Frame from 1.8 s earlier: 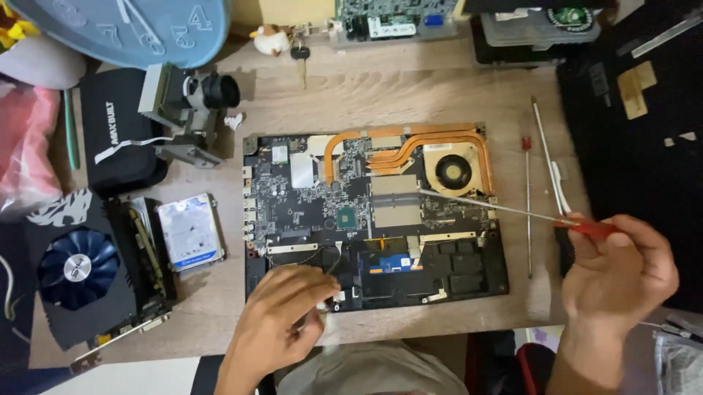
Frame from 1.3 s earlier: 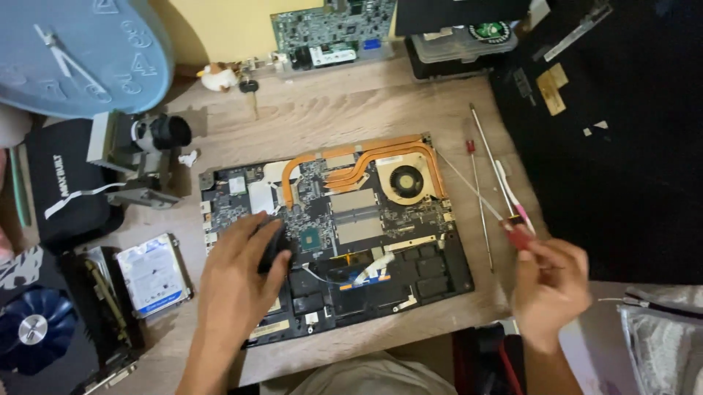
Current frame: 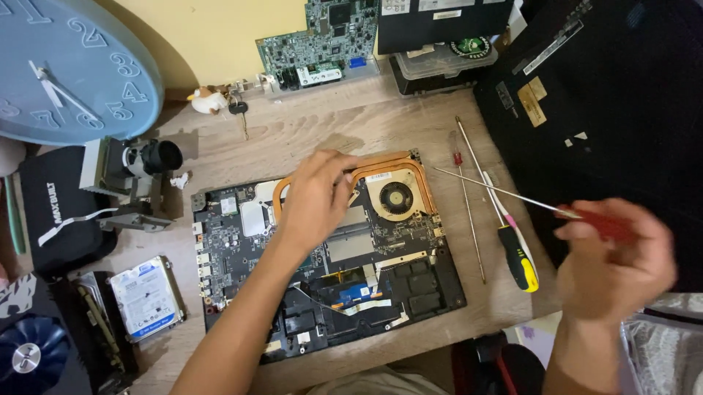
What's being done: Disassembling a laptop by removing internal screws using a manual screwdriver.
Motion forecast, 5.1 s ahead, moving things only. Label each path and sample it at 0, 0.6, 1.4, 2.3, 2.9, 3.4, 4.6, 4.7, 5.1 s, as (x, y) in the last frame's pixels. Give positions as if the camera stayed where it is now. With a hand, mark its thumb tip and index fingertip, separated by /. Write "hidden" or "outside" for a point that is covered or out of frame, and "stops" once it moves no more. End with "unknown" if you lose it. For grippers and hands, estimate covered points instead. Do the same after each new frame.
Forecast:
red-handled screwdriver: (551, 208) (500, 179) (477, 174) (472, 171) (472, 171) (469, 176) (474, 180) (465, 179) (457, 174)
left hand: (344, 178)/(359, 160) (420, 212)/(429, 200) (381, 202)/(397, 199) (382, 204)/(395, 198) (381, 203)/(394, 198) (380, 202)/(394, 197) (387, 200)/(396, 192) (399, 199)/(410, 190) (443, 191)/(451, 191)
right hand: (578, 218)/(613, 204) (488, 173)/(538, 134) (469, 164)/(501, 129) (470, 160)/(493, 129) (469, 161)/(493, 129) (467, 166)/(492, 134) (464, 171)/(484, 150) (456, 172)/(476, 146) (461, 176)/(471, 132)

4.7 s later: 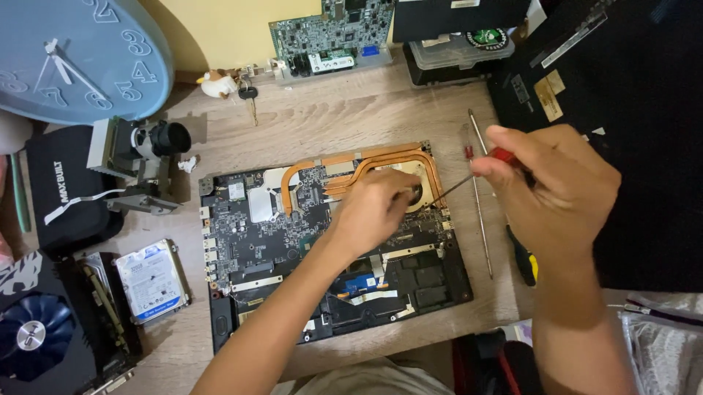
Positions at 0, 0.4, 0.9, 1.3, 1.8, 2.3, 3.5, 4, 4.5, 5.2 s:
red-handled screwdriver: (481, 170) (471, 166) (476, 163) (475, 162) (475, 161) (480, 160) (495, 159) (489, 163) (501, 183) (543, 182)
left hand: (409, 191)/(420, 182) (455, 183)/(463, 184) (464, 185)/(461, 182) (469, 182)/(467, 180) (470, 181)/(469, 176) (473, 178)/(453, 190) (477, 185)/(482, 177) (475, 189)/(472, 182) (436, 214)/(438, 200) (401, 205)/(406, 196)
right hand: (471, 162)/(495, 136) (478, 166)/(490, 122) (465, 157)/(509, 131) (478, 154)/(487, 125) (461, 157)/(495, 126) (477, 134)/(497, 116) (496, 141)/(519, 118) (484, 154)/(524, 107) (491, 164)/(517, 137) (582, 171)/(594, 149)

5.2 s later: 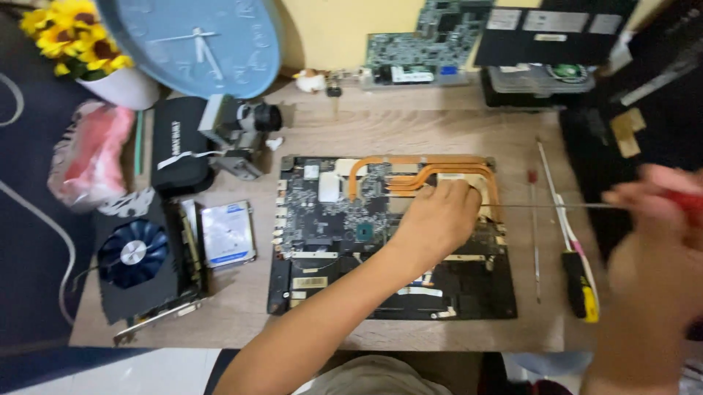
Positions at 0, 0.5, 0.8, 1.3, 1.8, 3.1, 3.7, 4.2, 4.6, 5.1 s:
red-handled screwdriver: (610, 205) (582, 196) (565, 191) (535, 182) (399, 162) (402, 146) (375, 149) (384, 143) (397, 143) (393, 138)
left hand: (461, 206)/(467, 199) (205, 237)/(209, 239) (211, 237)/(213, 242) (229, 238)/(245, 239) (330, 226)/(330, 218) (331, 227)/(330, 218) (335, 214)/(330, 211) (380, 158)/(395, 164) (404, 159)/(398, 163) (405, 161)/(395, 165)

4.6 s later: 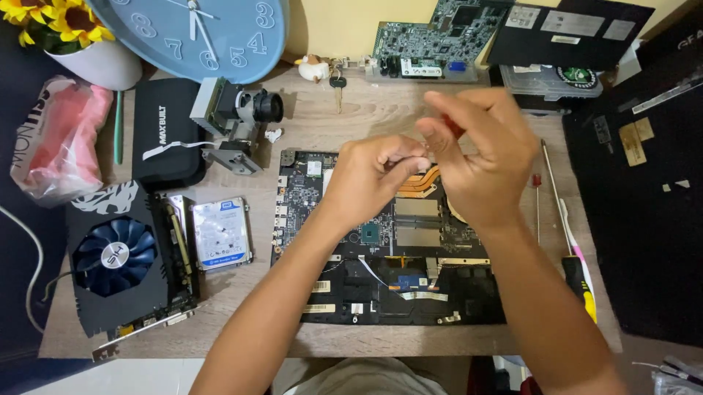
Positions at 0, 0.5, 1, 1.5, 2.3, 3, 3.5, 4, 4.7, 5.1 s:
red-handled screwdriver: (426, 147) (421, 141) (411, 146) (431, 155) (525, 151) (605, 236) (610, 244) (610, 246) (602, 243) (600, 240)
left hand: (427, 163)/(420, 167) (429, 165)/(416, 169) (411, 166)/(401, 171) (393, 191)/(387, 193) (379, 187)/(383, 190) (382, 185)/(388, 188) (374, 193)/(387, 186) (390, 189)/(386, 191) stops
right hand: (418, 125)/(427, 99) (417, 120)/(432, 96) (407, 141)/(413, 112) (426, 139)/(443, 124) (551, 148)/(578, 135) (658, 243)/(696, 236) (654, 250)/(695, 242) (650, 251)/(693, 244) (645, 249)/(686, 241) (640, 246)/(680, 238)

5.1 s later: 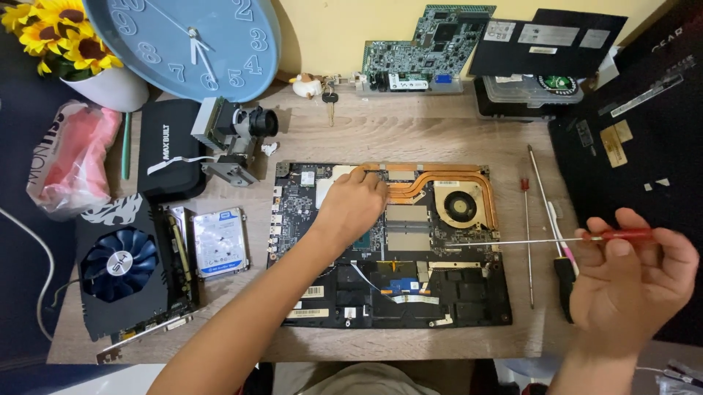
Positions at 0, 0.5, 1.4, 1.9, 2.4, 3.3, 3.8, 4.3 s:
red-handled screwdriver: (580, 238) (582, 235) (464, 150) (425, 142) (408, 139) (391, 125) (401, 127) (402, 130)
left hand: (377, 194)/(374, 196) (285, 208)/(286, 193) (223, 243)/(216, 256) (253, 250)/(237, 262) (274, 240)/(270, 232) (402, 143)/(378, 158) (406, 149)/(397, 155) (405, 155)/(394, 162)
right hand: (617, 242)/(654, 233) (630, 239)/(646, 222) (482, 140)/(498, 128) (439, 133)/(451, 118) (420, 127)/(425, 110) (377, 115)/(386, 86) (388, 114)/(395, 74) (387, 118)/(392, 76)

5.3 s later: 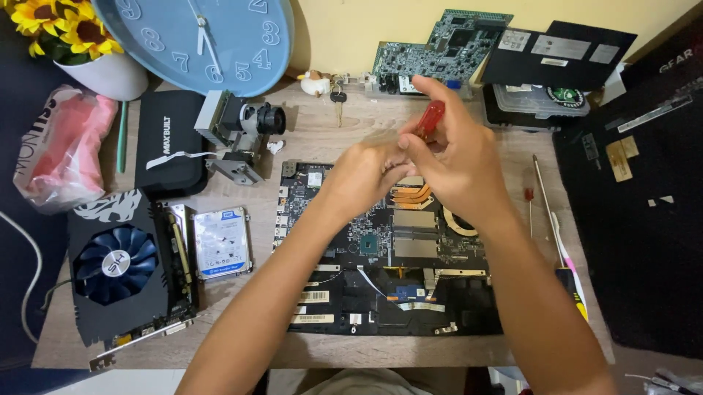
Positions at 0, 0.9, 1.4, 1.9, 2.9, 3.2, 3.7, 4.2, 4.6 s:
red-handled screwdriver: (418, 136) (417, 147) (451, 159) (562, 216) (565, 241) (564, 242) (590, 213) (527, 166) (522, 165)
left hand: (412, 165)/(401, 173) (383, 183)/(386, 180) (387, 180)/(392, 179) (383, 181)/(395, 161) (220, 232)/(229, 233) (205, 242)/(216, 248) (233, 232)/(232, 224) (344, 318)/(352, 287) (342, 315)/(350, 286)
right hand: (406, 137)/(419, 76) (412, 150)/(412, 94) (441, 163)/(457, 106) (559, 208)/(600, 177) (568, 233)/(602, 212) (564, 234)/(597, 212) (602, 199)/(648, 180) (532, 152)/(572, 121) (525, 150)/(561, 119)

